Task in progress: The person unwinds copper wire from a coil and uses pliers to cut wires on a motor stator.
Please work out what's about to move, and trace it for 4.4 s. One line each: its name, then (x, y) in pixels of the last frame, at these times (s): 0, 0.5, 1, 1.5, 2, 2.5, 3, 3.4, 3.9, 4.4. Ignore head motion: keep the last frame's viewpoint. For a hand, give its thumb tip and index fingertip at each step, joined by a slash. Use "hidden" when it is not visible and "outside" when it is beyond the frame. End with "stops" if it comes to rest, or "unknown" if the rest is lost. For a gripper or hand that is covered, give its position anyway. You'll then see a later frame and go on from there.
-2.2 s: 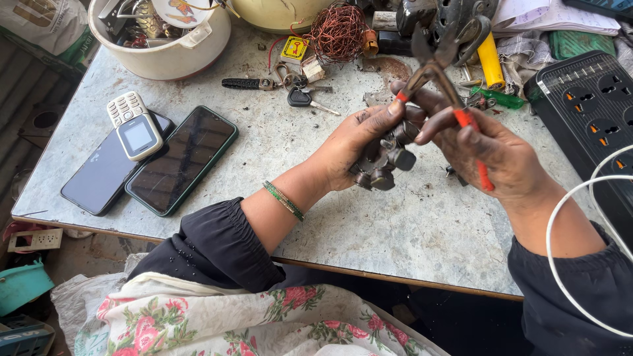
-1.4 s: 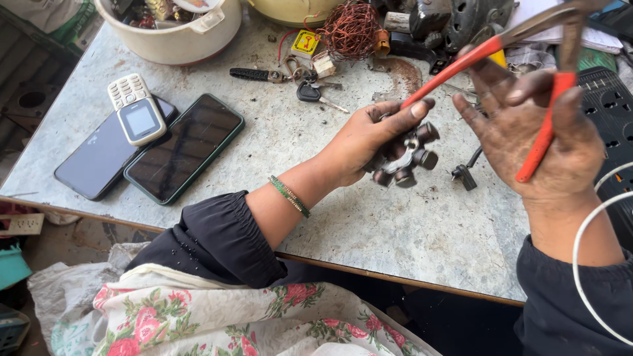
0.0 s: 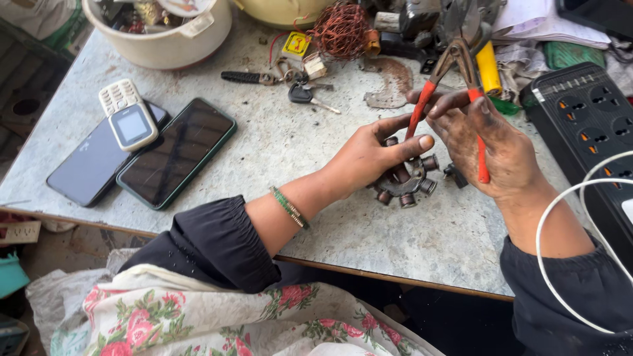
motor stator with copper coils: (405, 176) (367, 101) (342, 72) (341, 69) (342, 69) (349, 66) (342, 72) (323, 84) (339, 93) (355, 96)
red-handled cutting pliers: (454, 87) (470, 88) (408, 141) (408, 128) (407, 125) (409, 127) (409, 132) (410, 132) (414, 133) (440, 107)
left hand: (424, 143)/(422, 126) (354, 64)/(373, 80) (302, 38)/(333, 49) (311, 40)/(332, 33) (323, 52)/(321, 30) (340, 59)/(334, 44) (327, 53)/(322, 34) (287, 42)/(316, 47) (310, 45)/(325, 51) (325, 54)/(346, 62)
right hand: (485, 100)/(437, 115) (500, 107)/(456, 116) (408, 166)/(389, 154) (397, 163)/(401, 139) (393, 158)/(409, 139) (395, 157)/(415, 144) (399, 156)/(416, 139) (398, 167)/(415, 147) (398, 168)/(419, 149) (419, 140)/(441, 117)

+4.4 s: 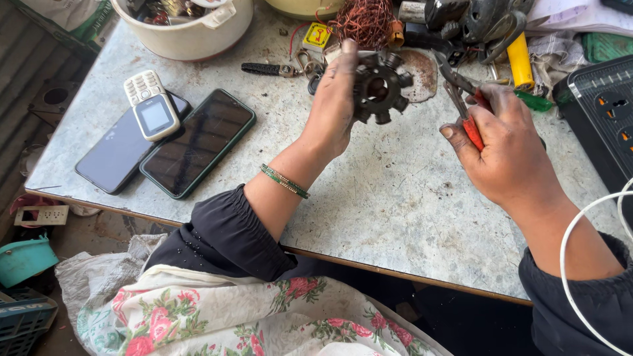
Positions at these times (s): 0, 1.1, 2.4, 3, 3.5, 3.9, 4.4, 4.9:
motor stator with copper coils: (378, 88) (395, 96) (386, 96) (385, 82) (383, 79) (382, 83) (361, 95) (360, 102)
red-handled cutting pliers: (468, 102) (458, 110) (455, 108) (460, 108) (461, 106) (456, 102) (444, 107) (438, 109)
left hand: (348, 45)/(370, 53) (392, 88)/(378, 57) (411, 99)/(376, 59) (390, 70)/(384, 77) (368, 46)/(384, 68) (366, 51)/(378, 72) (372, 52)/(361, 79) (378, 64)/(365, 89)
right hand: (444, 136)/(469, 113) (434, 139)/(458, 116) (432, 142)/(453, 118) (434, 143)/(457, 121) (434, 141)/(463, 126) (436, 138)/(465, 121) (440, 141)/(464, 119) (441, 140)/(455, 119)

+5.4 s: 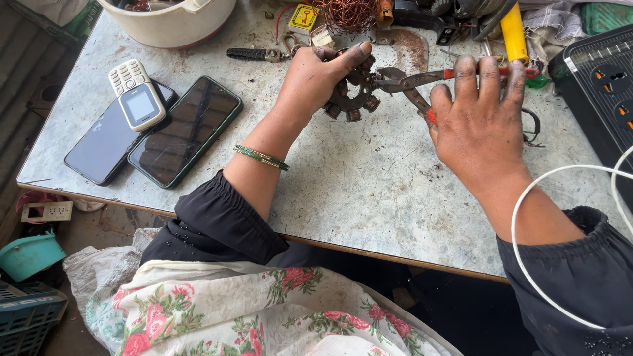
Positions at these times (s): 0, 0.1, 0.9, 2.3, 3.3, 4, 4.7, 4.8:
motor stator with copper coils: (350, 88) (354, 90) (351, 81) (358, 89) (359, 58) (362, 94) (371, 105) (373, 106)
red-handled cutting pliers: (431, 90) (436, 87) (429, 84) (435, 91) (444, 91) (451, 97) stops
left hand: (365, 48)/(348, 78) (368, 50)/(355, 78) (363, 39)/(348, 70) (376, 52)/(350, 81) (360, 41)/(359, 42) (355, 32)/(369, 63) (378, 59)/(382, 88) (383, 60)/(379, 89)
right hand: (432, 121)/(449, 101) (435, 125)/(451, 102) (431, 116)/(452, 96) (425, 121)/(448, 102) (424, 125)/(448, 95) (410, 129)/(418, 79) (416, 135)/(424, 127) (416, 134)/(425, 129)

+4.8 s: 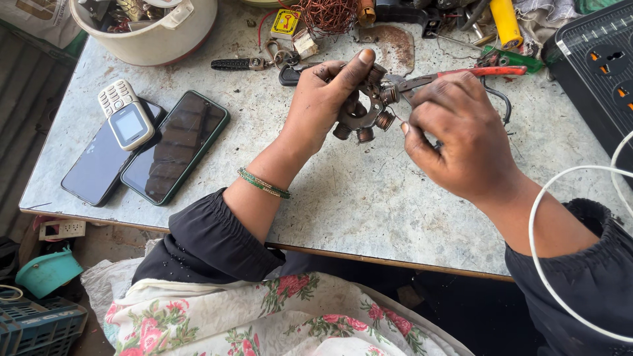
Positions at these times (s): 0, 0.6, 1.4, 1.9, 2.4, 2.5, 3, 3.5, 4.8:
motor stator with copper coils: (362, 103) (368, 99) (372, 115) (377, 121) (375, 115) (369, 108) (373, 104) (365, 103) (347, 77)
red-handled cutting pliers: (435, 87) (435, 87) (435, 87) (435, 87) (435, 87) (435, 87) (438, 96) (441, 95) (424, 98)
left hand: (366, 55)/(368, 84) (376, 61)/(371, 88) (380, 69)/(373, 104) (377, 71)/(389, 99) (373, 62)/(377, 96) (364, 61)/(373, 92) (369, 58)/(378, 85) (355, 41)/(372, 78) (322, 47)/(346, 55)
right hand: (407, 127)/(416, 122) (410, 121)/(408, 103) (419, 138)/(407, 132) (430, 137)/(422, 126) (416, 116)/(410, 97) (432, 108)/(431, 81) (421, 147)/(455, 90) (441, 134)/(457, 85) (449, 112)/(431, 114)

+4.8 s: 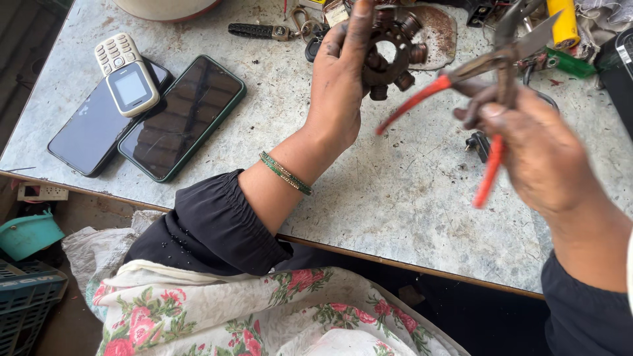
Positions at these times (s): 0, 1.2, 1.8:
motor stator with copper coils: (387, 53) (389, 31) (379, 32)
red-handled cutting pliers: (480, 89) (503, 119) (453, 123)
left hand: (366, 13)/(387, 27) outside/(380, 6) outside
right hand: (497, 108)/(474, 107) (456, 143)/(452, 132) (424, 156)/(466, 142)

